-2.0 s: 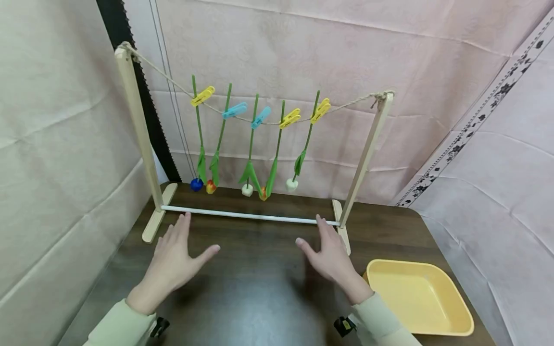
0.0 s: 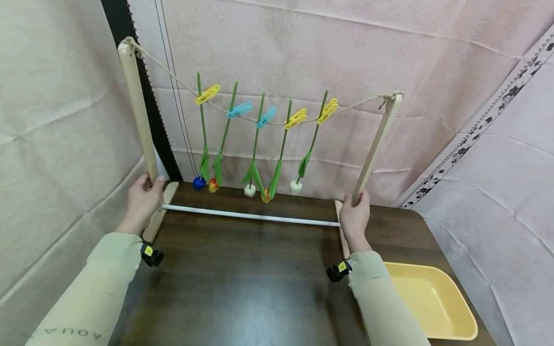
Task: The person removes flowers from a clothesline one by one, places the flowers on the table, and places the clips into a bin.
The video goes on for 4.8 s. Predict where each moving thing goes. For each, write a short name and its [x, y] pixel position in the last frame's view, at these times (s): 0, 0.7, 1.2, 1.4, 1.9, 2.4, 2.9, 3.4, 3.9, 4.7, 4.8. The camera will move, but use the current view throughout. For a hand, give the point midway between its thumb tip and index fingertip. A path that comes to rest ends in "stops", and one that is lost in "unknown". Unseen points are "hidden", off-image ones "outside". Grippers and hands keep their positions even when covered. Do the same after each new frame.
wooden clothesline rack: [253, 216] [252, 216] [248, 216] [248, 216] [246, 222] [245, 226] stops
white tulip: [309, 154] [310, 154] [308, 153] [308, 154] [307, 160] [307, 164] stops
yellow clothespin: [327, 111] [327, 112] [327, 113] [327, 113] [327, 119] [327, 124] stops
orange tulip: [280, 160] [280, 160] [278, 158] [278, 159] [276, 164] [274, 166] [270, 169] [269, 164] stops
yellow clothespin: [296, 118] [296, 119] [295, 119] [294, 119] [293, 125] [292, 129] stops
white tulip: [255, 157] [254, 158] [251, 156] [251, 157] [249, 162] [247, 166] stops
blue clothespin: [267, 117] [266, 118] [265, 117] [264, 117] [262, 122] [260, 127] stops
orange tulip: [222, 148] [220, 150] [218, 147] [218, 148] [215, 151] [211, 157] stops
blue clothespin: [240, 111] [239, 110] [237, 108] [238, 109] [234, 113] [231, 118] stops
left hand: [154, 172] [152, 172] [150, 170] [149, 170] [145, 175] [140, 179] [136, 182] [135, 183] [138, 184] [125, 170] [128, 167]
right hand: [351, 191] [353, 191] [351, 193] [351, 194] [353, 200] [354, 206] [355, 210] [355, 211] [354, 212] [356, 222] [356, 222]

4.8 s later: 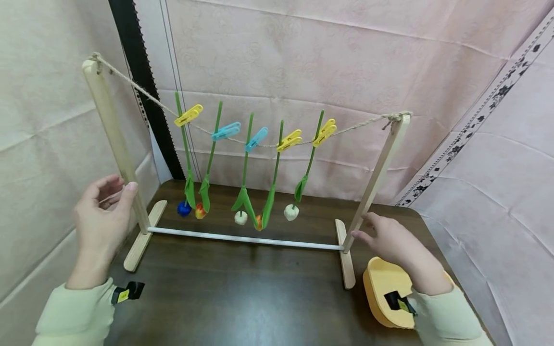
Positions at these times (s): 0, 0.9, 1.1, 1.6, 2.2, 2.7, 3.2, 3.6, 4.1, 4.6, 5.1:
white tulip: [306, 176] [306, 176] [306, 176] [306, 176] [311, 171] [309, 176] [308, 186] [296, 197] [273, 228] [248, 269] [229, 282]
yellow clothespin: [325, 133] [325, 133] [325, 133] [325, 133] [324, 135] [325, 136] [341, 130] [348, 149] [346, 196] [379, 245] [386, 267]
left hand: [127, 182] [287, 189] [300, 185] [307, 166] [314, 162] [313, 165] [312, 177] [300, 194] [276, 232] [245, 276] [239, 285]
right hand: [357, 225] [346, 145] [337, 134] [328, 125] [329, 127] [332, 129] [350, 123] [354, 149] [354, 203] [384, 253] [389, 274]

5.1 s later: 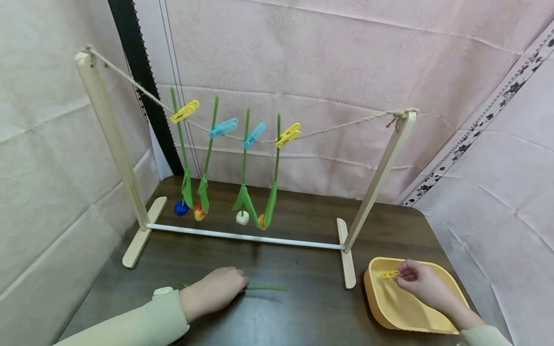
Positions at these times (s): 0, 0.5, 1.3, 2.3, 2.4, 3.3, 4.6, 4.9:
white tulip: [227, 287] [220, 293] stops
yellow clothespin: [390, 275] [386, 281] [388, 289] stops
orange tulip: [275, 181] [275, 181] [275, 181] [275, 181] [275, 181] [275, 184] [274, 193] [271, 204]
left hand: [238, 290] [236, 292] [238, 295] [273, 186] [274, 181] [279, 165] [280, 172] [278, 184]
right hand: [393, 278] [393, 287] [392, 281] [336, 176] [332, 167] [292, 130] [294, 135] [304, 134]

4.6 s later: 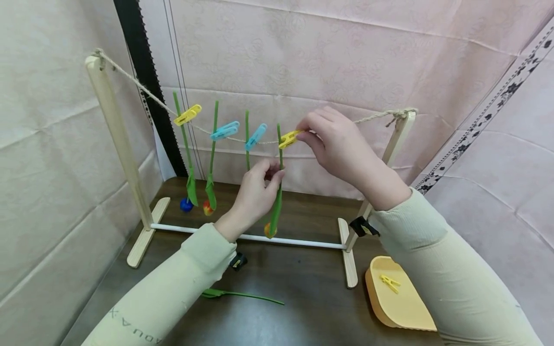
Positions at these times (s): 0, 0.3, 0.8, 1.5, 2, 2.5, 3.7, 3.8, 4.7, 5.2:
orange tulip: [280, 188] [277, 198] [266, 212] [255, 237] [225, 269] [215, 280] [217, 283] [217, 283] [217, 288] [217, 288]
yellow clothespin: [290, 139] [298, 137] [316, 160] [354, 214] [380, 248] [392, 265] [388, 281] [392, 287] stops
left hand: [282, 172] [280, 183] [273, 199] [262, 239] [245, 270] [238, 280] [238, 283] [238, 283] [244, 273] [250, 202]
right hand: [297, 135] [306, 134] [320, 161] [358, 218] [384, 249] [392, 267] [387, 287] [386, 284] [360, 246] [318, 186]

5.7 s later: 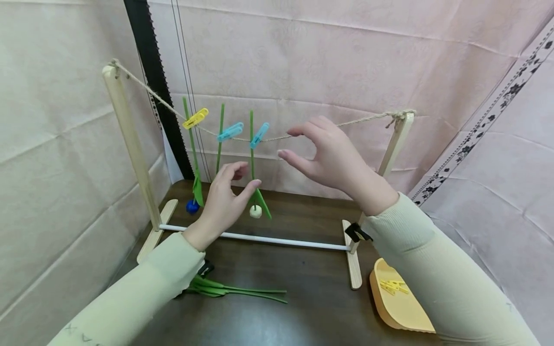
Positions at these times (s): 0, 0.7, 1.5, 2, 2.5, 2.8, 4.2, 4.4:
white tulip: [253, 175] [253, 179] [252, 180] [255, 187] [251, 199] [248, 209] [231, 255] [227, 255]
blue clothespin: [260, 136] [258, 140] [258, 144] [269, 134] [292, 148] [313, 175] [383, 257] [388, 262]
left hand: [252, 174] [252, 169] [251, 171] [255, 180] [255, 193] [257, 204] [245, 257] [243, 257]
right hand: [284, 145] [259, 127] [258, 134] [275, 128] [296, 149] [314, 178] [386, 257] [391, 264]

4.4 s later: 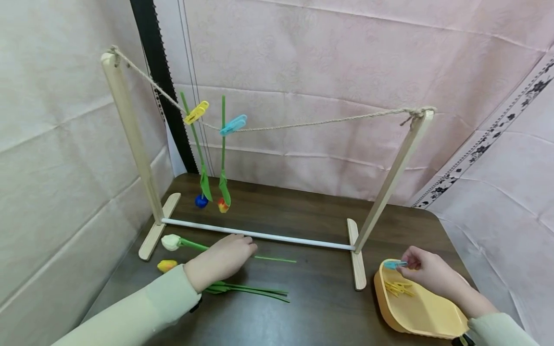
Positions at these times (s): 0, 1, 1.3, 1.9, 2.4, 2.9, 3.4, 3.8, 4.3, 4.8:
white tulip: [229, 253] [223, 273] stops
blue clothespin: [395, 264] [409, 280] [409, 280] [407, 281] hidden hidden hidden hidden hidden hidden
left hand: [246, 255] [236, 273] [236, 273] [235, 274] [249, 247] [240, 200] [231, 174] [229, 163] stops
right hand: [398, 267] [413, 285] [415, 285] [405, 276] [362, 253] [324, 207] [287, 166] [251, 134] [234, 123] [237, 122]

